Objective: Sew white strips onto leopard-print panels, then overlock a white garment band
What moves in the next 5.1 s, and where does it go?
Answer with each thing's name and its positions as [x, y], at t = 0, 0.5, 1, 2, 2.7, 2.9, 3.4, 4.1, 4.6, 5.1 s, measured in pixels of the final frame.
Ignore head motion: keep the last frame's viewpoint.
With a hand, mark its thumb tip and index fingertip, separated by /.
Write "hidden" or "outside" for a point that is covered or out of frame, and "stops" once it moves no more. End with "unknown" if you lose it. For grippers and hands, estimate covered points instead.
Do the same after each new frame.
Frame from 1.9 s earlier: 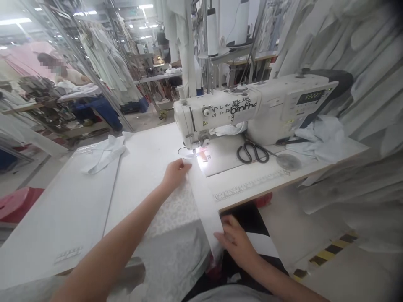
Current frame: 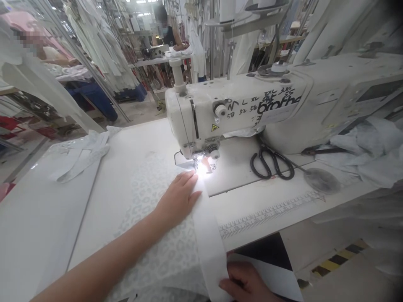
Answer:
leopard-print fabric panel: [167, 256] [166, 243] [164, 248] [156, 243] [152, 242] [146, 242] [141, 216] [149, 227] [155, 229] [154, 225]
white fabric strip: [209, 239] [208, 229] [209, 235] [210, 239] [210, 241] [208, 238] [200, 211] [205, 211] [210, 224] [210, 222]
left hand: [199, 192]/[200, 177] [197, 186]/[199, 172] [199, 201]/[200, 186] [199, 210]/[199, 192] [202, 225]/[206, 205] [201, 222]/[204, 201] [192, 180]/[193, 169] [208, 281]/[227, 267] outside outside
right hand: [221, 282]/[235, 289] [221, 276]/[225, 284] [223, 282]/[219, 288] [227, 276]/[232, 289] [235, 292]/[221, 290] [228, 277]/[218, 285] [210, 202]/[205, 212] [236, 273]/[225, 258] outside outside

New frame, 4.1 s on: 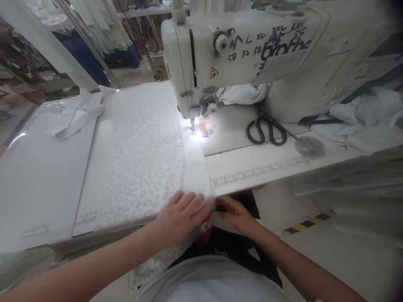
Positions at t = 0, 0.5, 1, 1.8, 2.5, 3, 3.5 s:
leopard-print fabric panel: [145, 172] [151, 174] [150, 172] [139, 170] [137, 141] [139, 123] [139, 116]
white fabric strip: [197, 168] [200, 175] [201, 174] [194, 167] [187, 138] [181, 124] [178, 116]
left hand: [195, 215]/[212, 206] [211, 242]/[218, 239] [211, 245]/[219, 237] [193, 195]/[197, 180] [190, 176]/[198, 163] [186, 153]/[192, 146] [184, 140]/[190, 135]
right hand: [219, 214]/[211, 203] [219, 242]/[219, 248] [220, 242]/[220, 250] [222, 233]/[214, 241] [203, 169]/[200, 175] [200, 145]/[196, 150] [198, 142]/[192, 139]

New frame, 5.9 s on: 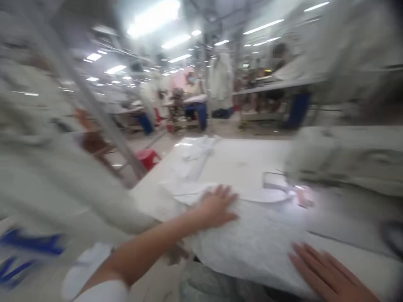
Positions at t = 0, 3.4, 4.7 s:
leopard-print fabric panel: [242, 235] [220, 232] [218, 245]
white fabric strip: [233, 195] [225, 219] [230, 234]
black scissors: [392, 235] outside outside
left hand: [241, 221]/[239, 197] [302, 268]/[301, 272] [288, 271]/[282, 273]
right hand: [307, 289]/[291, 257] outside outside

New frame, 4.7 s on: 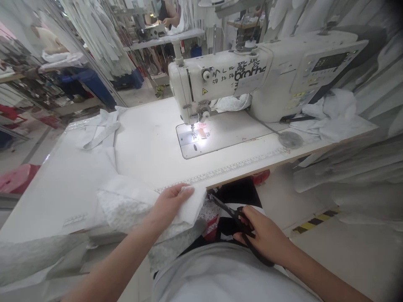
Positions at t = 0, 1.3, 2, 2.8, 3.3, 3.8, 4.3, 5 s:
leopard-print fabric panel: [139, 211] [148, 214] [135, 206] [137, 217] [148, 229] [162, 267] [182, 283] [200, 252]
leopard-print fabric panel: [175, 248] [175, 248] [175, 248] [175, 248] [175, 248] [175, 248] [175, 248] [173, 280]
white fabric strip: [148, 195] [144, 193] [141, 188] [136, 197] [135, 211] [141, 241] [221, 248] hidden
black scissors: [241, 222] [240, 181] [249, 132] stops
left hand: [193, 187]/[196, 191] [189, 174]/[193, 174] [184, 176]/[186, 173] [207, 215]/[204, 210] [188, 194]/[188, 188] [200, 232]/[205, 229] unknown
right hand: [238, 231]/[247, 227] [236, 185]/[244, 181] [205, 204]/[190, 195] [203, 211]/[209, 205] [200, 196]/[206, 209] [210, 230]/[204, 225] [226, 231]/[235, 239] [203, 238]/[205, 238]

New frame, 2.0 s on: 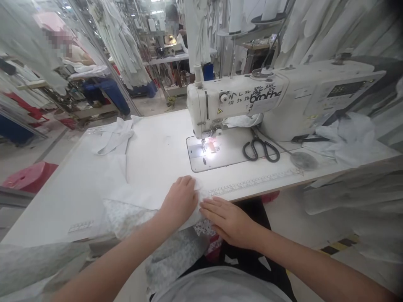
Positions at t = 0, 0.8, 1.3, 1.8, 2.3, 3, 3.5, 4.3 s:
leopard-print fabric panel: [145, 220] [152, 239] [158, 249] [170, 296] outside [206, 278] stops
leopard-print fabric panel: [175, 260] [175, 260] [175, 260] [175, 260] [175, 260] outside [157, 221] [180, 210]
white fabric strip: [151, 200] [151, 215] [146, 226] [149, 261] [228, 275] hidden hidden hidden
left hand: [194, 190]/[196, 187] [222, 243]/[218, 235] [198, 212]/[198, 205] [210, 257]/[214, 253] unknown
right hand: [214, 223]/[199, 212] [218, 237]/[223, 230] [212, 218]/[217, 231] [223, 258]/[215, 251] [234, 255]/[243, 266] [209, 261]/[211, 262] [194, 231]/[204, 226] [217, 238]/[209, 232]

